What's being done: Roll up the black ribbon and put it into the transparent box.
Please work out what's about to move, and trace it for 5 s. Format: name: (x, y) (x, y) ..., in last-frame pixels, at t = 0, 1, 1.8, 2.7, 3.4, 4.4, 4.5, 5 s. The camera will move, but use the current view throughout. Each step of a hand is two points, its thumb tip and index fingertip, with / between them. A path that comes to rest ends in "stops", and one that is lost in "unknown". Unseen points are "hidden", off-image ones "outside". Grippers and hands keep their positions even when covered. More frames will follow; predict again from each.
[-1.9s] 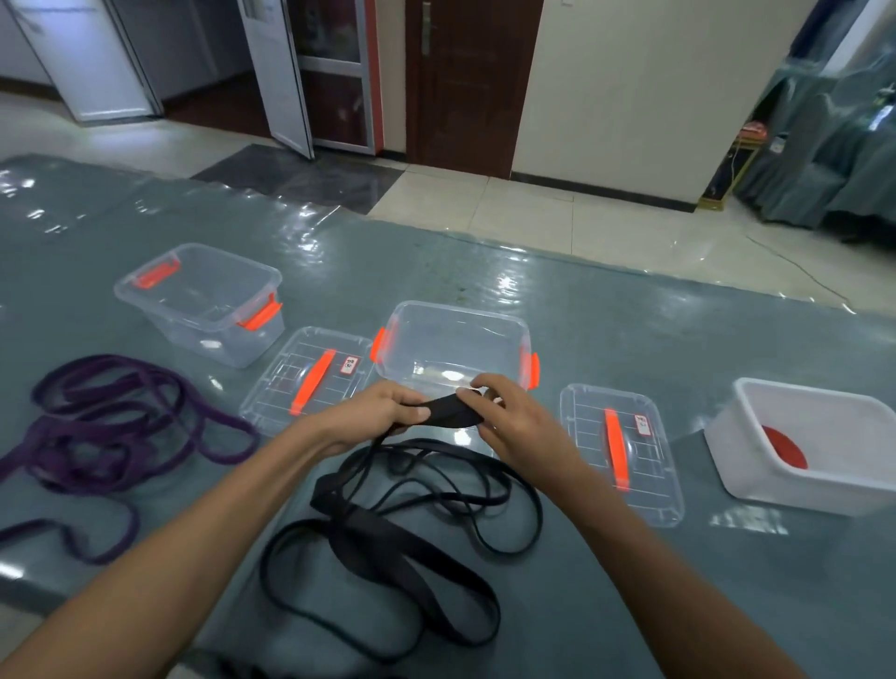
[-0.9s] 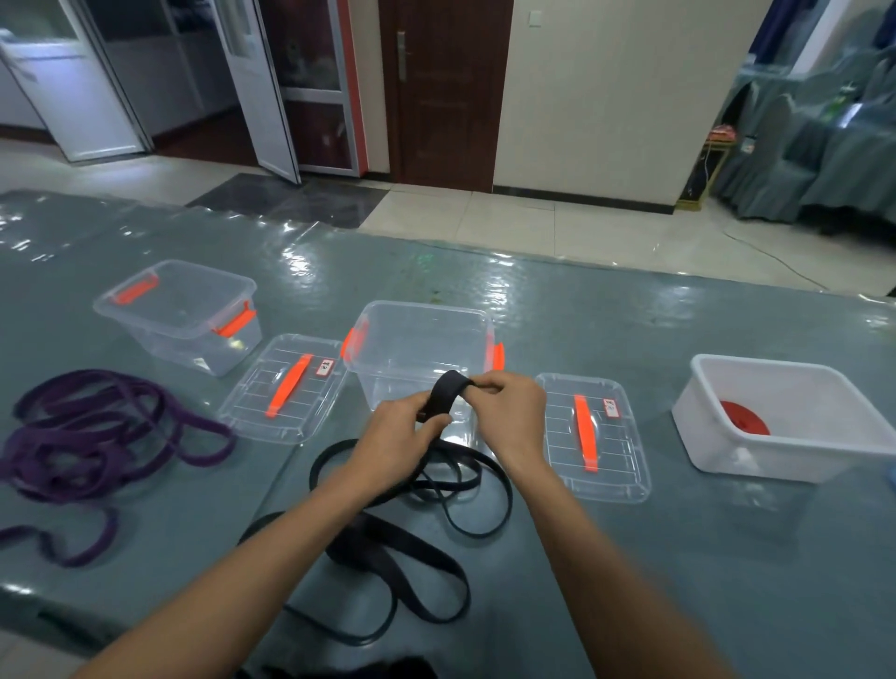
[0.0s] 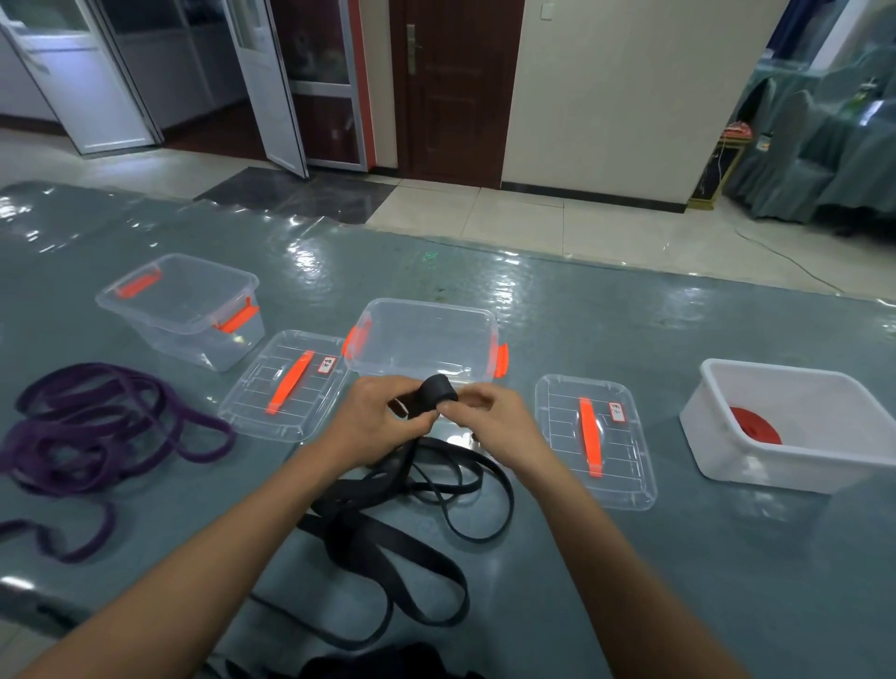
wide black ribbon: (358, 524) (367, 529) (356, 531) (357, 522) (367, 510) (400, 508) (402, 510) (382, 510)
left hand: (434, 411)/(434, 402) (437, 418)/(446, 411) (434, 404)/(438, 379) (426, 390)/(422, 357) (419, 383)/(419, 349) (410, 403)/(409, 368) (406, 403)/(406, 368) (411, 408)/(411, 370)
right hand: (440, 403)/(444, 394) (448, 424)/(447, 385) (443, 414)/(450, 382) (456, 392)/(459, 366) (440, 399)/(448, 362) (439, 402)/(437, 370) (434, 404)/(434, 374) (441, 403)/(449, 364)

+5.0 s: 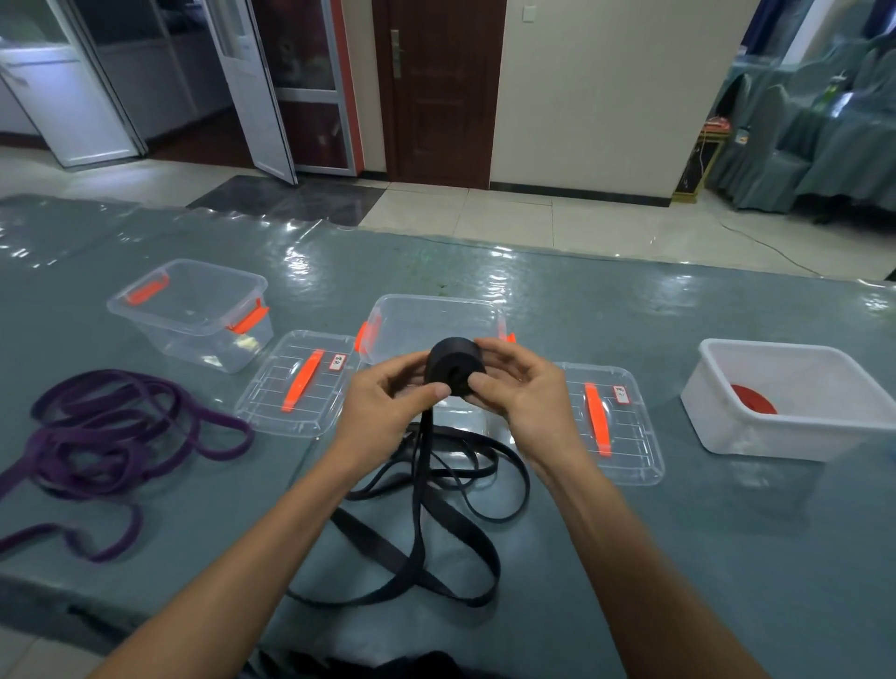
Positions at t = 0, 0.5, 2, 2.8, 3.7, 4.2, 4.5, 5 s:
wide black ribbon: (421, 483) (409, 467) (322, 399) (309, 386) (350, 328) (357, 316) (351, 318) (349, 322)
left hand: (443, 387)/(441, 352) (434, 397)/(445, 371) (351, 322)/(352, 282) (340, 328)/(345, 297) (339, 328)/(351, 296) (343, 323)/(344, 287) stops
right hand: (471, 381)/(475, 346) (459, 395)/(445, 365) (379, 325)/(383, 268) (359, 331)/(347, 294) (358, 335)/(345, 298) (370, 321)/(381, 296) (372, 326)/(364, 291) (373, 335)/(371, 302)

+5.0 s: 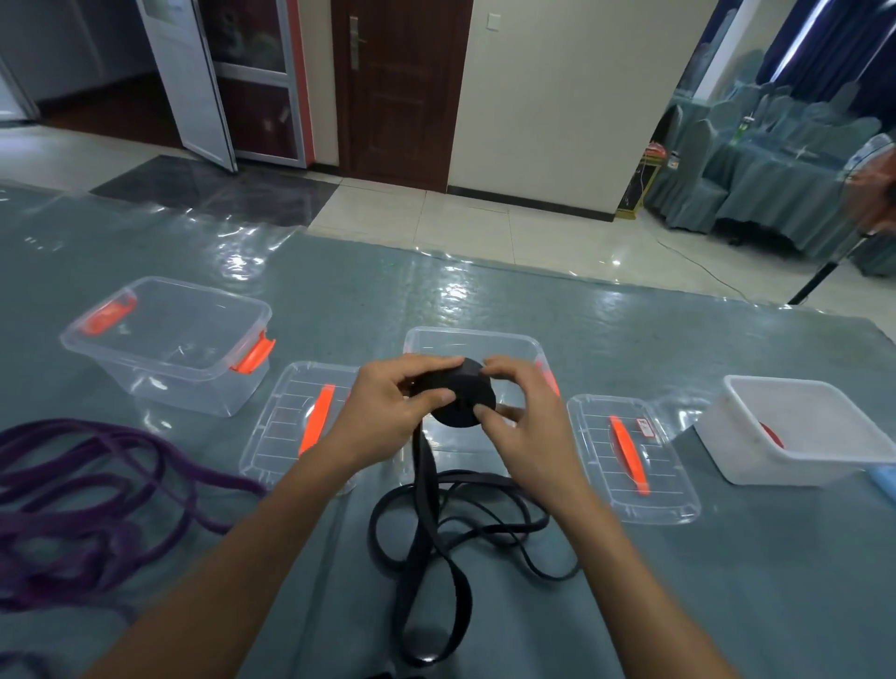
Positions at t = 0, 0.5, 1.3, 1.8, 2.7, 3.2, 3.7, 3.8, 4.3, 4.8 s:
wide black ribbon: (455, 393) (472, 369) (468, 384) (458, 409) (450, 395) (459, 403) (471, 379) (468, 387) (462, 397) (460, 406)
left hand: (448, 394)/(459, 355) (455, 392)/(450, 339) (447, 382)/(445, 351) (446, 412)/(462, 371) (442, 393)/(442, 354) (437, 406)/(447, 364) (444, 401)/(437, 348) (444, 400)/(436, 351) (446, 392)/(446, 347) (438, 404)/(452, 364)
right hand: (482, 408)/(483, 371) (489, 395)/(501, 363) (458, 415)/(484, 348) (479, 407)/(474, 367) (478, 397)/(468, 363) (474, 406)/(469, 364) (491, 389)/(505, 354) (484, 396)/(498, 366) (482, 404)/(482, 357) (480, 407)/(473, 359)

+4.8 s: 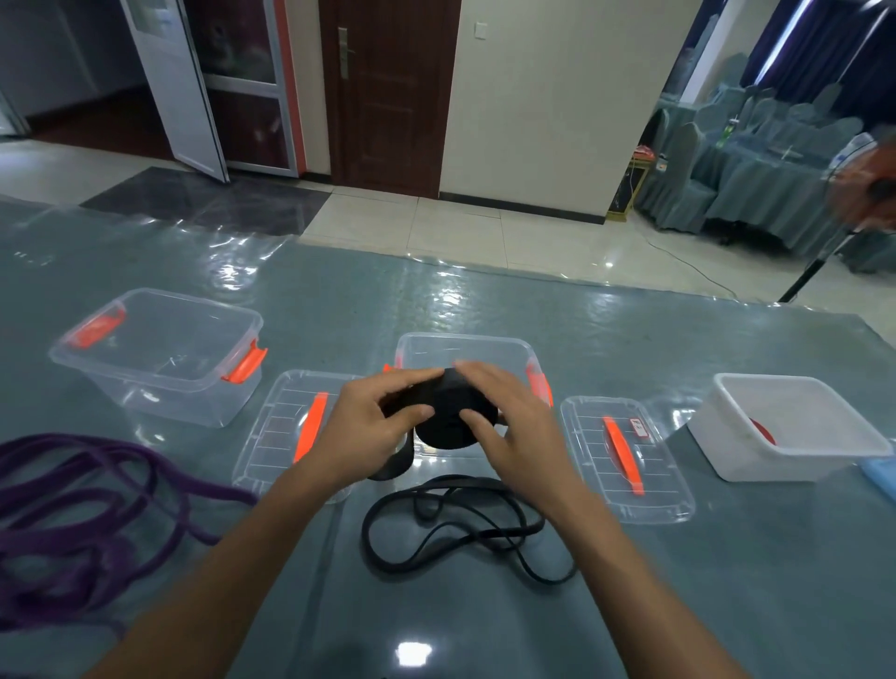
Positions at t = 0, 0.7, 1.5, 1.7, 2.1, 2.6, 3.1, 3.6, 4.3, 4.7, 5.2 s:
wide black ribbon: (449, 410) (444, 400) (434, 399) (433, 409) (479, 400) (467, 379) (449, 401) stops
left hand: (428, 409)/(440, 368) (415, 390)/(424, 357) (416, 384)/(421, 349) (419, 387)/(431, 360) (458, 384)/(462, 370) (448, 379)/(450, 371) (441, 401)/(435, 407) (466, 393)/(474, 390) (418, 526)/(423, 497) (405, 526)/(418, 510) (422, 560)/(418, 550)
right hand: (470, 411)/(461, 363) (467, 408)/(477, 362) (438, 426)/(456, 363) (429, 456)/(453, 371) (472, 428)/(495, 380) (470, 405)/(471, 369) (455, 423)/(449, 404) (501, 386)/(490, 376) (462, 519)/(450, 508) (455, 492)/(449, 472) (449, 502)/(427, 482)

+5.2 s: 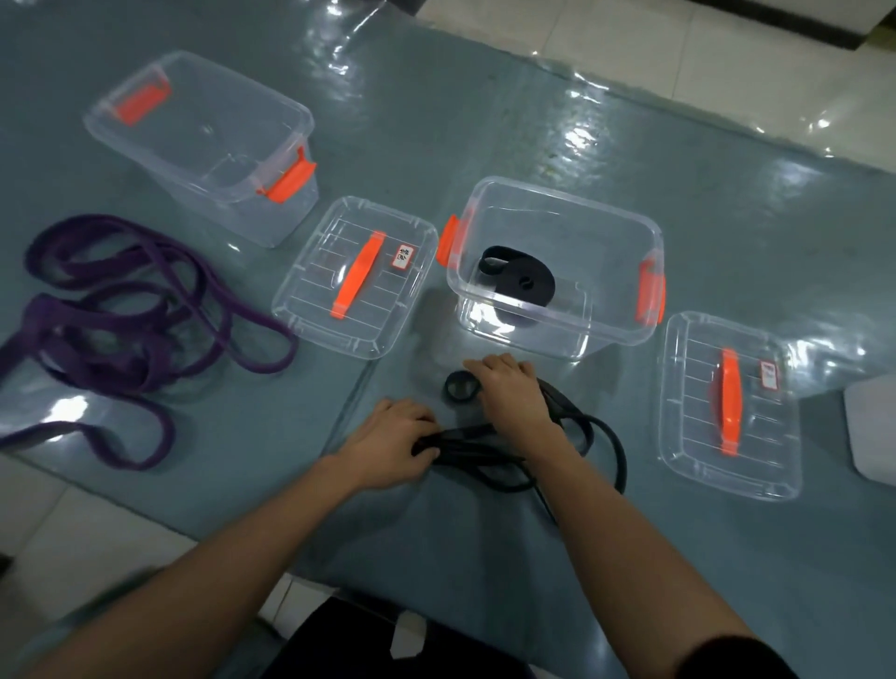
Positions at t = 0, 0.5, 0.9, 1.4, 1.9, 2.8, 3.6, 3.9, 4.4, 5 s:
narrow black ribbon: (504, 441) (515, 426) (491, 372) (460, 412) (480, 412) (532, 429) (569, 449) (576, 460) (580, 471) (579, 482)
left hand: (437, 449)/(440, 432) (493, 345)/(499, 306) (628, 240)/(651, 236) (538, 298)/(537, 311) (614, 290)/(632, 302) (650, 346)/(658, 319) (681, 376)/(685, 362) (679, 373)/(715, 358) (697, 390)/(729, 371) (693, 410)/(719, 389)
right hand: (487, 394)/(470, 365) (545, 319)/(545, 301) (681, 201)/(697, 158) (644, 288)/(656, 260) (679, 272)/(662, 267) (674, 323)/(674, 313) (704, 389)/(707, 370) (690, 392)/(679, 360) (714, 399)/(714, 365) (718, 415)/(739, 391)

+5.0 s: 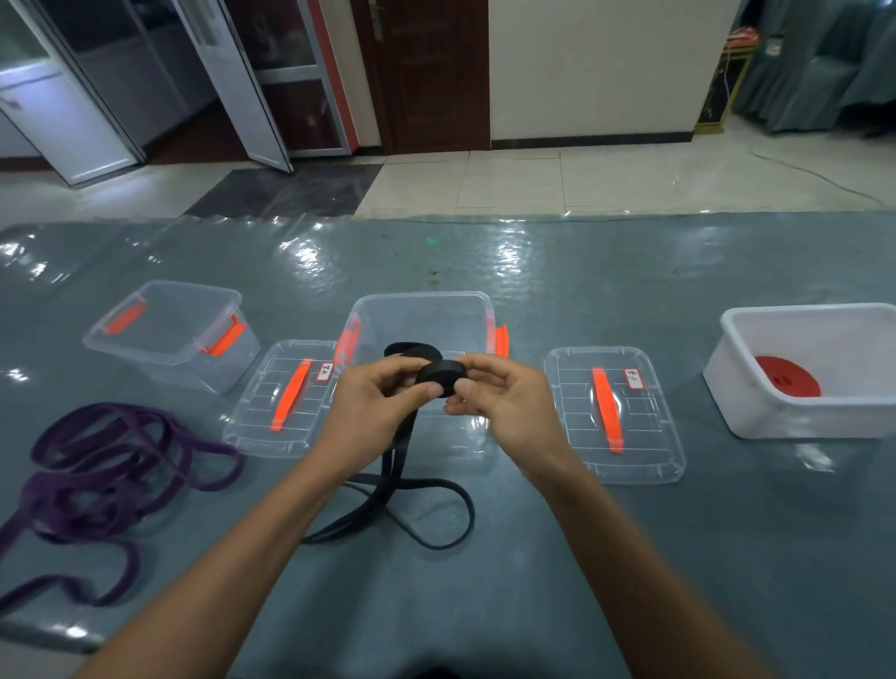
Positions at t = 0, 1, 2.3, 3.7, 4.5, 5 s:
narrow black ribbon: (395, 465) (372, 478) (353, 491) (368, 495) (385, 489) (384, 488)
left hand: (436, 385)/(440, 366) (423, 390)/(422, 371) (427, 386)/(430, 368) (421, 393)/(424, 372) (429, 408)/(438, 393) (427, 409)/(435, 390)
right hand: (459, 385)/(454, 364) (457, 376)/(446, 367) (455, 379)/(444, 361) (469, 386)/(468, 365) (459, 408)/(449, 380) (454, 411)/(452, 384)

